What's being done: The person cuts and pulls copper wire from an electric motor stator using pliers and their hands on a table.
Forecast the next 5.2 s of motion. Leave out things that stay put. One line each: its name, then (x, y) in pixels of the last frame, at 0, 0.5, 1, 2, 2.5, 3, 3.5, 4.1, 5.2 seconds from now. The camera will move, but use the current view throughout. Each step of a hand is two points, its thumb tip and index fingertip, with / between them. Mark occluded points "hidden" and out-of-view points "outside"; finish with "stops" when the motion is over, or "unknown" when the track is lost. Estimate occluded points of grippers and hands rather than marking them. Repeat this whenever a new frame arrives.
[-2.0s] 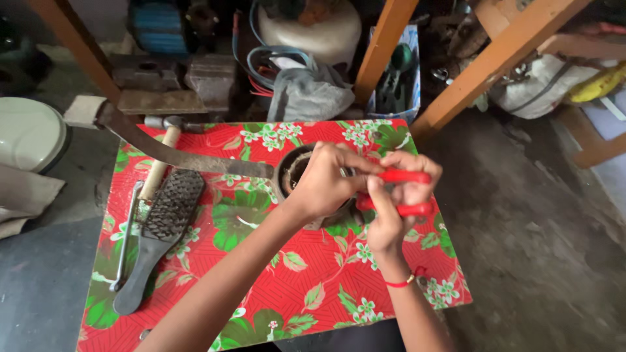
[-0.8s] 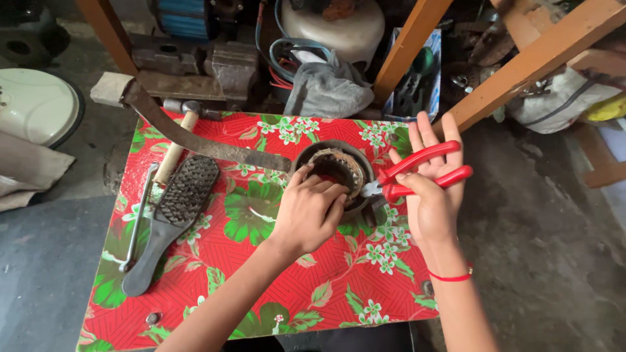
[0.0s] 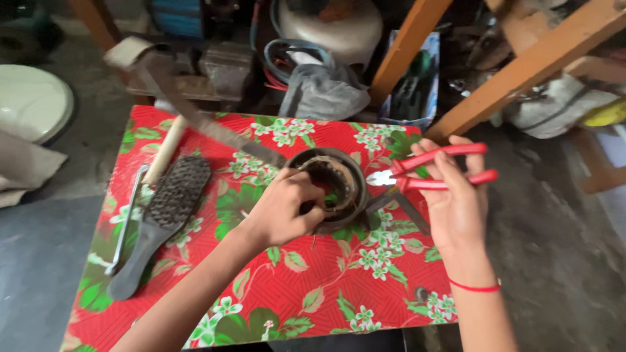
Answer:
red-handled pliers: (425, 173) (405, 177) (409, 210) (401, 209) (411, 196) (432, 192) (408, 212) (404, 225) (411, 224)
left hand: (319, 214)/(316, 208) (362, 182)/(366, 162) (336, 203)/(346, 189) (326, 213)/(344, 190) (328, 204)/(335, 178) (324, 204)/(331, 186) (323, 206)/(331, 187) (323, 204)/(331, 186) (414, 215)/(420, 202)
right hand: (442, 158)/(452, 140) (422, 165)/(426, 145) (433, 201)/(445, 183) (420, 186)/(428, 183) (449, 169)/(435, 174) (459, 179)/(464, 174) (409, 213)/(460, 184) (398, 235)/(453, 194) (395, 239)/(465, 190)

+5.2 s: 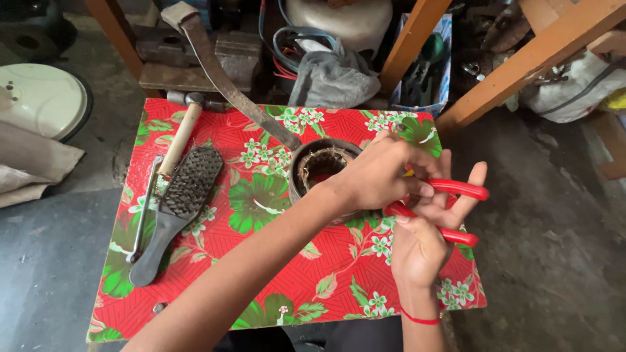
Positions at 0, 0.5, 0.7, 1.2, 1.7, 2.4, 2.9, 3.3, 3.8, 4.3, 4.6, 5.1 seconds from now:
red-handled pliers: (425, 203) (424, 207) (422, 209) (419, 206) (421, 193) (472, 219) (441, 227) (436, 231) (447, 227) (435, 197) (424, 196) (424, 196)
left hand: (428, 194)/(435, 180) (426, 199)/(432, 187) (429, 201)/(436, 192) (342, 175)/(345, 165) (336, 194)/(346, 184) (358, 187)/(357, 186) (357, 187)/(355, 183) (361, 187)/(368, 177) (352, 184)/(357, 181) (358, 191)/(355, 184) (348, 183)/(345, 177) (348, 185)/(352, 178)
right hand: (409, 218)/(483, 166) (410, 222)/(474, 167) (409, 224)/(473, 172) (408, 213)/(448, 183) (415, 188)/(445, 172) (487, 223)/(497, 193) (452, 227)/(461, 199) (450, 234)/(455, 200) (461, 228)/(470, 200) (449, 187)/(485, 158) (422, 198)/(494, 159) (421, 198)/(503, 160)

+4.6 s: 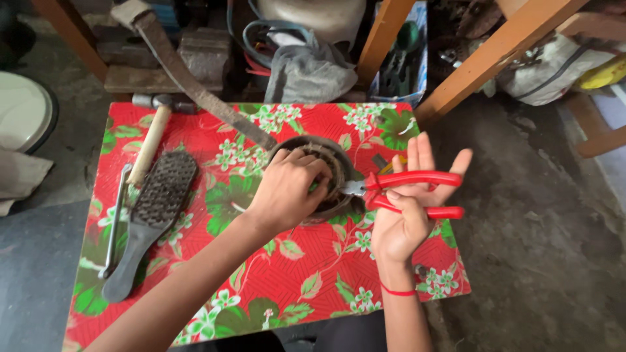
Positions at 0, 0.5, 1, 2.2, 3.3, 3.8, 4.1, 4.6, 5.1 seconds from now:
red-handled pliers: (401, 192) (401, 191) (398, 192) (384, 190) (433, 225) (425, 226) (420, 223) (416, 164) (399, 157)
left hand: (326, 182)/(322, 176) (326, 184)/(330, 177) (325, 186)/(329, 178) (316, 188)/(327, 172) (340, 180)/(331, 180) (317, 183)/(310, 187) (327, 173)/(327, 169) (337, 177)/(330, 181) (337, 182)/(329, 181)
right hand: (398, 194)/(468, 150) (398, 193)/(476, 151) (382, 200)/(455, 149) (384, 186)/(399, 164) (444, 229)/(462, 201) (432, 229)/(451, 201) (445, 213)/(465, 184) (426, 167)/(478, 113) (407, 159)/(445, 104)

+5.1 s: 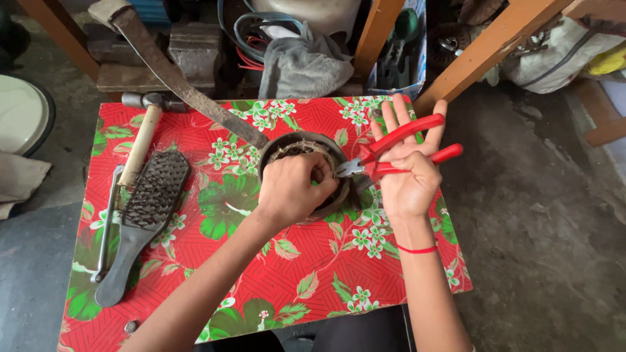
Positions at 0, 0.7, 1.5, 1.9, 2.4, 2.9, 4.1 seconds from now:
red-handled pliers: (394, 154) (386, 148) (427, 145) (395, 143) (393, 144) (390, 141) (398, 168)
round motor stator with long metal bracket: (303, 175) (303, 175) (303, 176) (305, 174) (305, 174) (301, 176) (286, 183)
left hand: (330, 180)/(322, 180) (325, 171)/(315, 171) (334, 170)/(324, 178) (328, 171)/(320, 172) (328, 171)/(323, 157) (324, 172)/(321, 158) (282, 181)/(288, 161)
right hand: (401, 156)/(442, 96) (375, 142)/(400, 111) (444, 132)/(471, 90) (402, 142)/(443, 83) (396, 146)/(432, 93) (386, 137)/(414, 102) (401, 170)/(432, 124)

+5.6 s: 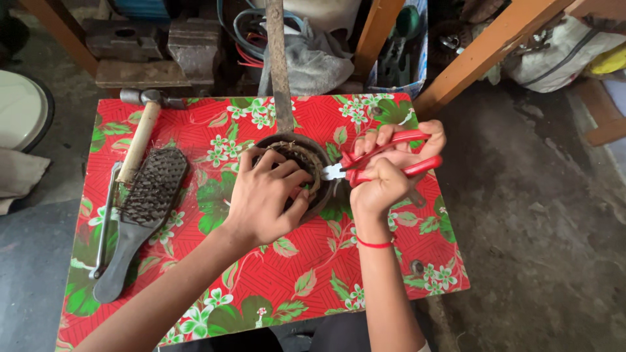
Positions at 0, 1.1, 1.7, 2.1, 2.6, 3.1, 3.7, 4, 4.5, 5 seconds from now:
red-handled pliers: (379, 161) (377, 146) (384, 161) (380, 164) (378, 162) (371, 157) (377, 155) (380, 154) (384, 153) (389, 161)
left hand: (305, 199)/(306, 182) (269, 147)/(261, 135) (283, 141)/(285, 131) (282, 142)/(286, 133) (280, 141)/(285, 130) (280, 143)/(284, 131) (318, 169)/(310, 167) (321, 181)/(314, 175) (325, 186)/(317, 172) (324, 179)/(317, 173)
right hand: (372, 167)/(421, 124) (372, 151)/(432, 91) (379, 166)/(457, 113) (376, 169)/(452, 117) (369, 164)/(438, 116) (361, 162)/(406, 112) (370, 144)/(425, 108) (375, 136)/(426, 98) (380, 146)/(429, 104) (399, 158)/(449, 122)

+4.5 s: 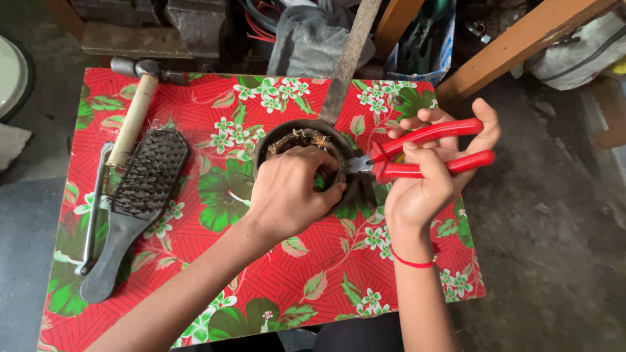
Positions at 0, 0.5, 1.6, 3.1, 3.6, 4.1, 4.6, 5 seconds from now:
red-handled pliers: (415, 156) (417, 166) (410, 163) (414, 167) (414, 164) (416, 161) (409, 171) (409, 163)
left hand: (340, 188)/(332, 171) (340, 180)/(332, 172) (303, 166)/(317, 139) (334, 192)/(326, 170) (331, 192)/(329, 176) stops
right hand: (412, 149)/(474, 104) (431, 164)/(494, 127) (408, 166)/(490, 110) (421, 166)/(501, 125) (420, 166)/(510, 127) (420, 163)/(500, 111) (412, 169)/(484, 127) (406, 164)/(491, 102)

